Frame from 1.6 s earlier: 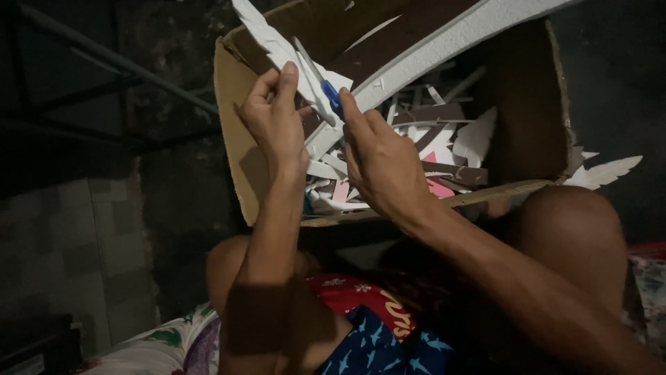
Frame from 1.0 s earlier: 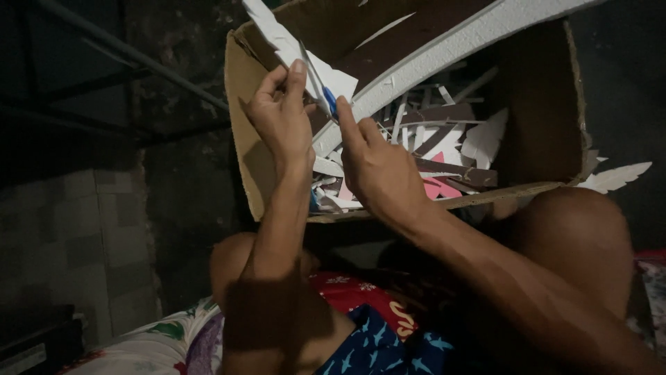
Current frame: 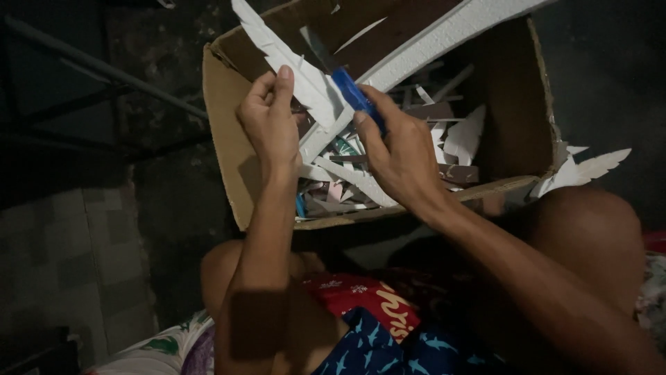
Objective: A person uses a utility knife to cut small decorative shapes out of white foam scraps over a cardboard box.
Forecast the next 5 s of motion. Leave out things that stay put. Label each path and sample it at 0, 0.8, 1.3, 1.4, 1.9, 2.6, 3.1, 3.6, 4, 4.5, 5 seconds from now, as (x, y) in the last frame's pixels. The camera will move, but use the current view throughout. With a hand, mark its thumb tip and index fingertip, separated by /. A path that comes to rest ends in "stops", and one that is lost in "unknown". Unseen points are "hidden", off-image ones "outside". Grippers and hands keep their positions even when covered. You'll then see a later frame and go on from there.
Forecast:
white foam wing cutout: (293, 65) (309, 72) (332, 62) (327, 61) (342, 60) (284, 63) (280, 60) (277, 60) (279, 60) (287, 56) (282, 58)
blue utility knife: (350, 89) (352, 71) (379, 58) (377, 61) (390, 54) (339, 77) (329, 91) (325, 96) (330, 94) (329, 90) (321, 95)
left hand: (285, 69)/(295, 80) (309, 77)/(307, 77) (316, 75)/(319, 76) (330, 76)/(310, 51) (314, 86)/(303, 67) (300, 81)/(300, 89) (292, 79)/(301, 80) (287, 78)/(295, 78) (294, 83)/(294, 82) (305, 79)/(303, 78) (300, 78)/(298, 77)
right hand: (361, 116)/(356, 87) (343, 105)/(361, 68) (369, 89)/(387, 57) (368, 95)/(386, 62) (376, 84)/(396, 54) (350, 103)/(353, 69) (340, 117)/(341, 80) (342, 122)/(336, 85) (351, 121)/(341, 94) (353, 135)/(338, 92) (348, 141)/(329, 93)

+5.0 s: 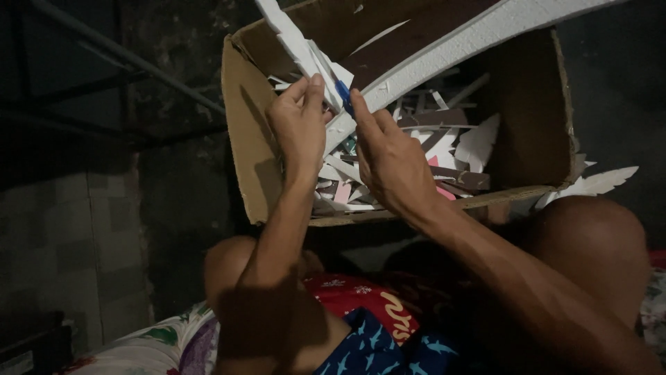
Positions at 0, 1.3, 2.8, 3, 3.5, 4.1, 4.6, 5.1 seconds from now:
white foam wing cutout: (304, 54) (344, 60) (333, 65) (353, 59) (320, 60) (288, 55) (266, 60) (241, 60)
blue utility knife: (342, 93) (403, 54) (375, 70) (392, 53) (386, 52) (351, 89) (338, 111) (361, 120)
left hand: (322, 75)/(318, 74) (344, 83)/(349, 100) (337, 80)/(334, 85) (329, 75)/(328, 80) (333, 76)/(332, 74) (313, 67)/(312, 75) (281, 68)/(284, 77) (257, 68)/(257, 61)
right hand: (365, 140)/(351, 91) (390, 88)/(405, 61) (375, 102)/(394, 68) (388, 84)/(407, 55) (390, 78)/(394, 56) (368, 118)/(361, 88) (364, 148)/(348, 113) (390, 150)/(374, 119)

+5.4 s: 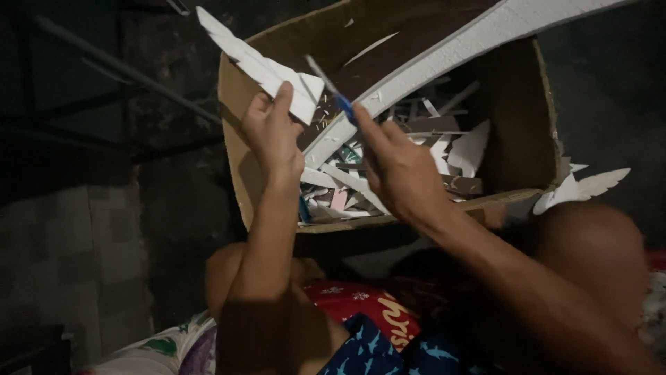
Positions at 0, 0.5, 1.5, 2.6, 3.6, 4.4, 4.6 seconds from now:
white foam wing cutout: (266, 71) (270, 69) (263, 76) (335, 75) (292, 69) (273, 68) (253, 67)
blue utility knife: (342, 102) (326, 106) (321, 125) (382, 65) (360, 75) (366, 78) (343, 112)
left hand: (290, 79)/(289, 89) (299, 82)/(297, 92) (283, 84)/(284, 94) (343, 96)/(340, 94) (301, 85)/(306, 105) (284, 82)/(293, 88) (266, 80)/(276, 82)
right hand: (370, 152)/(352, 107) (353, 152)/(333, 105) (353, 181)/(327, 132) (377, 101)/(389, 82) (360, 115)/(365, 93) (375, 105)/(376, 80) (360, 134)/(357, 103)

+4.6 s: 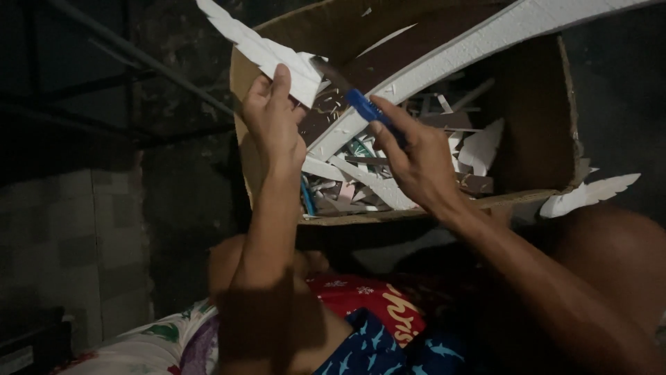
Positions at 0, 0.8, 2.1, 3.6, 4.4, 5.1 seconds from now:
blue utility knife: (360, 104) (360, 107) (361, 109) (353, 110) (345, 122) (402, 88)
left hand: (281, 68)/(291, 71) (281, 67)/(289, 70) (285, 68)/(293, 66) (295, 70)/(298, 74) (288, 70)/(291, 80) (287, 69)/(294, 67)
right hand: (376, 127)/(374, 95) (375, 132)/(372, 101) (377, 135)/(372, 104) (376, 152)/(362, 109) (371, 167)/(358, 124) (403, 119)/(404, 92)

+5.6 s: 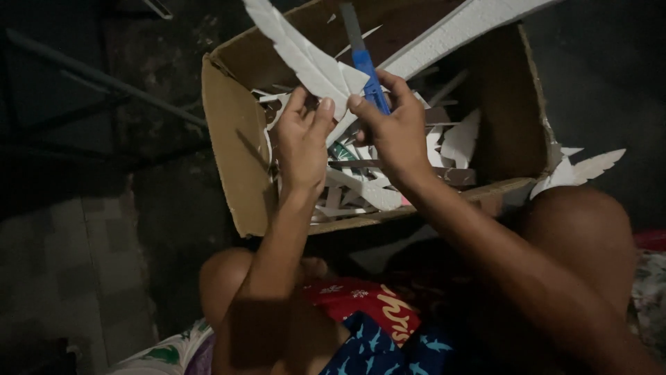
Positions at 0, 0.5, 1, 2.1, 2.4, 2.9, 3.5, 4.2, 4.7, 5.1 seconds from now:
white foam wing cutout: (310, 63) (300, 72) (310, 72) (284, 67) (298, 70) (306, 76) (296, 77) (303, 71) stops
blue utility knife: (365, 71) (352, 52) (331, 69) (320, 102) (348, 70) (342, 73) (335, 85) (346, 92) (326, 100) (318, 103)
left hand: (332, 99)/(314, 76) (290, 96)/(285, 78) (302, 98)/(301, 80) (282, 93)/(278, 84) (289, 89)/(286, 78) (295, 95)/(295, 86) (287, 94)/(286, 83) (293, 95)/(290, 84) stops
right hand: (351, 96)/(371, 73) (360, 81)/(355, 56) (355, 115)/(341, 64) (359, 161)/(331, 103) (365, 103)/(363, 61) (357, 97)/(354, 67) (351, 109)/(349, 81) (360, 116)/(354, 89) (355, 142)/(338, 103) (347, 140)/(327, 105)

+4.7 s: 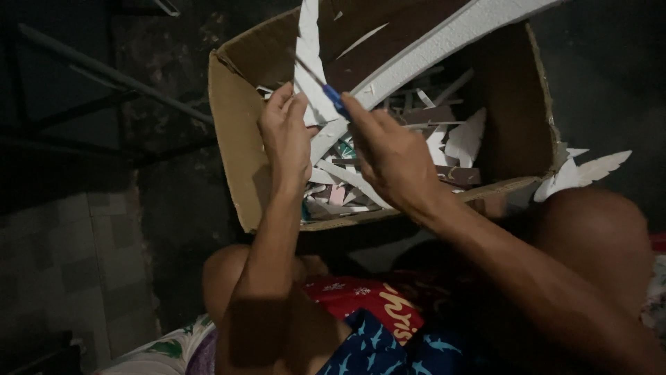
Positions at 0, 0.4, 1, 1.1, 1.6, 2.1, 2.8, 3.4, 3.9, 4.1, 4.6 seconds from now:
white foam wing cutout: (309, 67) (307, 69) (287, 66) (288, 64) (284, 61) (310, 70) (295, 66) (301, 68) (307, 65) (313, 66) (310, 61)
blue utility knife: (333, 97) (325, 100) (320, 123) (324, 123) (355, 108) (344, 91) (330, 113) (338, 120) (351, 100) (354, 93) (329, 110)
left hand: (303, 94)/(297, 83) (302, 96)/(298, 82) (280, 92)/(276, 82) (282, 92)/(277, 81) (279, 83)/(278, 68) (297, 93)/(300, 76) (281, 95)/(284, 81) (291, 95)/(287, 80) (297, 92)/(294, 80) (302, 99)/(303, 81) (309, 99)/(301, 75)
right hand: (360, 140)/(344, 101) (353, 137)/(334, 103) (350, 163)/(330, 126) (356, 166)/(335, 125) (387, 134)/(371, 106) (363, 114)/(357, 86) (343, 136)/(332, 112) (355, 139)/(349, 122) (366, 126)/(360, 99) (370, 119)/(364, 94) (359, 145)/(339, 110)

